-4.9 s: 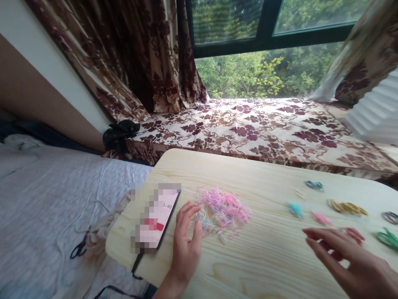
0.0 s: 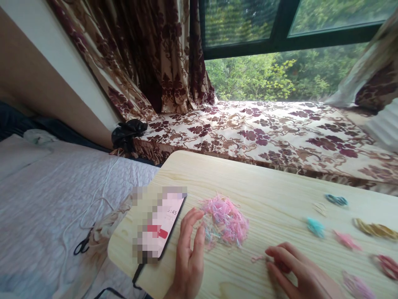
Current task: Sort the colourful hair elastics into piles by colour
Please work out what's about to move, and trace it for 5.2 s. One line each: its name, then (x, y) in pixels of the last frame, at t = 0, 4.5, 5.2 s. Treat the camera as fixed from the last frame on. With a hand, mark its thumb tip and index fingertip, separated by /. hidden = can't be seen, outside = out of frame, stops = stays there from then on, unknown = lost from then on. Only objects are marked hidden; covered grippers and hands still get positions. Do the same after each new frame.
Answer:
right hand: (267, 258)/(263, 256) (243, 254)/(242, 252) (244, 256)/(242, 254)

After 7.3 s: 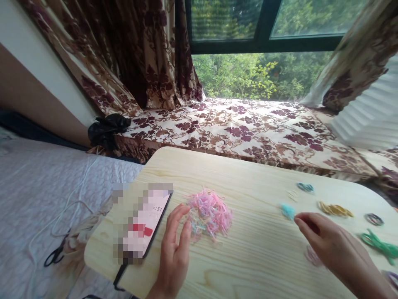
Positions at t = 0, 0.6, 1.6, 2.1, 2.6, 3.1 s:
small cream hair elastic: hidden hidden hidden (224, 232) (226, 236) (221, 241)
right hand: (297, 219)/(297, 224) (295, 222)/(297, 225) (210, 220)/(215, 231) (223, 227)/(226, 236) (226, 240)/(226, 238) (219, 241)/(223, 249)

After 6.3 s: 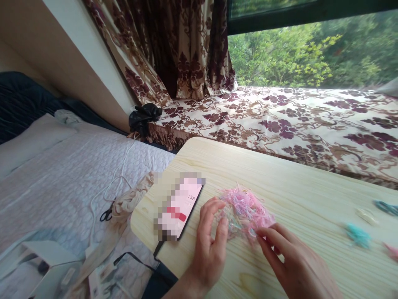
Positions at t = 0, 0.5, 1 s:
small pale green hair elastic: (256, 235) (259, 249) (262, 263)

